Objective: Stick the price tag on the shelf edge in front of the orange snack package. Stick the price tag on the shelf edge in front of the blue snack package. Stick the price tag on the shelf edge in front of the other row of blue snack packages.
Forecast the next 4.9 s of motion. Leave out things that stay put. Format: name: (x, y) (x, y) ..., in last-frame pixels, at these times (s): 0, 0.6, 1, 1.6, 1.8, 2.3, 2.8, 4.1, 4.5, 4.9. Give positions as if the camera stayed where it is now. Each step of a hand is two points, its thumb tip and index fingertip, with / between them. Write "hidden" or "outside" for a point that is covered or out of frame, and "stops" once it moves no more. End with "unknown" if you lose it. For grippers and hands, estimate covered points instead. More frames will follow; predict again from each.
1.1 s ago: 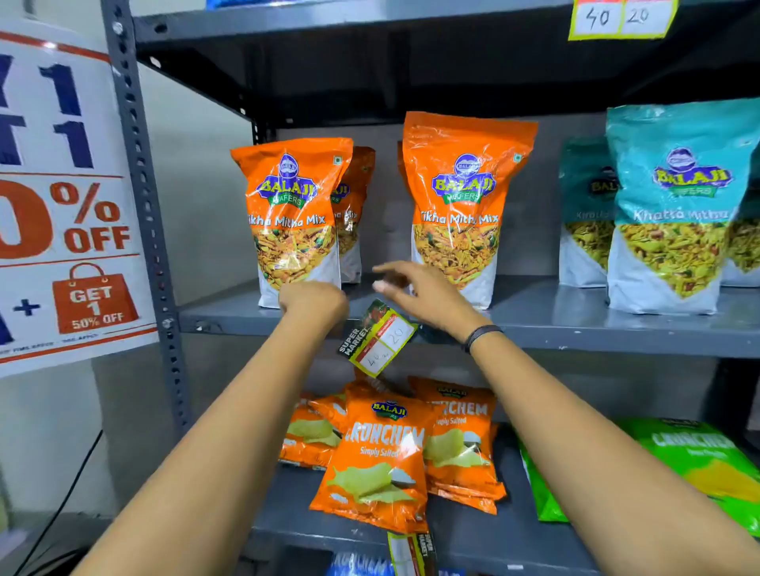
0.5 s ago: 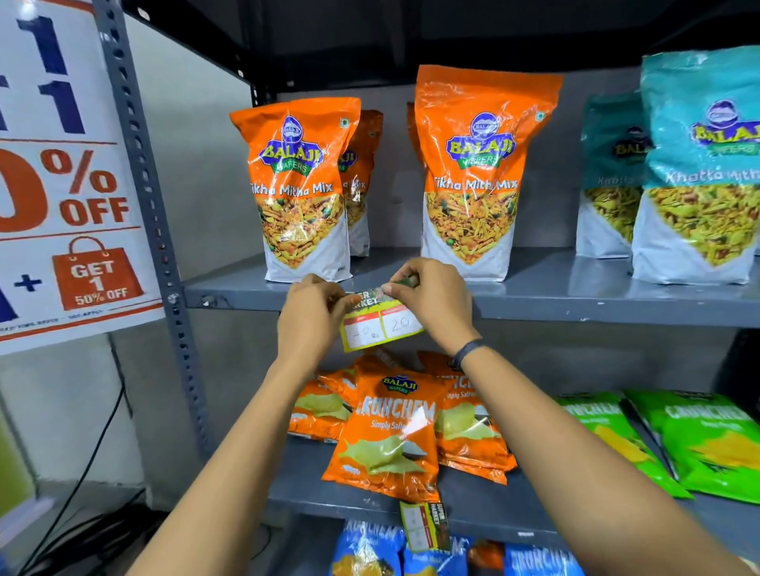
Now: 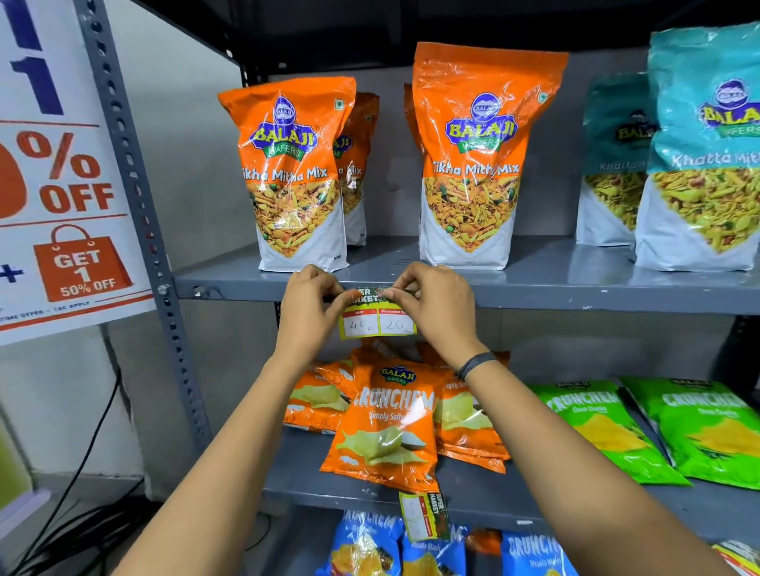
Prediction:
yellow-edged price tag: (376, 315) (379, 310) (358, 319) stops
yellow-edged price tag: (739, 558) (739, 558) (739, 558) (739, 558) (739, 558) (739, 558) (739, 558) outside outside (738, 571)
left hand: (355, 293)/(341, 303) (369, 290)/(335, 279) (636, 320)/(609, 329) outside outside outside outside (736, 533)/(718, 541) (703, 566)/(687, 569) (696, 555)/(687, 564)
right hand: (379, 290)/(396, 292) (395, 287)/(407, 281) (730, 280)/(723, 276) outside outside outside outside outside/(756, 564) outside outside

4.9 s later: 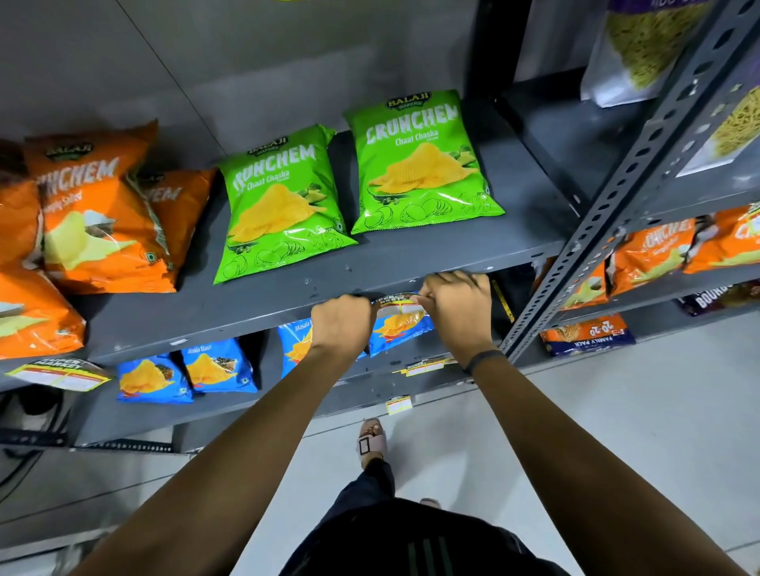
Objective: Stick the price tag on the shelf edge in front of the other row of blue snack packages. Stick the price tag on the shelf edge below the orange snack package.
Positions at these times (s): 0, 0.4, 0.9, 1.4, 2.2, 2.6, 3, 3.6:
yellow-edged price tag: (59, 374) (59, 374) (59, 374) (59, 374) (53, 406) (44, 393) stops
left hand: (358, 309)/(356, 316) (387, 284)/(353, 293) (326, 327)/(308, 346) (14, 392)/outside (37, 404)/(21, 407) (31, 428)/(6, 430) (20, 398)/(7, 411) (17, 381)/outside
right hand: (414, 302)/(429, 302) (415, 279)/(430, 283) (385, 318)/(401, 300) (112, 403)/(125, 381) (68, 394)/(83, 395) (76, 378)/(81, 382) (67, 373)/(79, 378) (44, 374)/(66, 368)

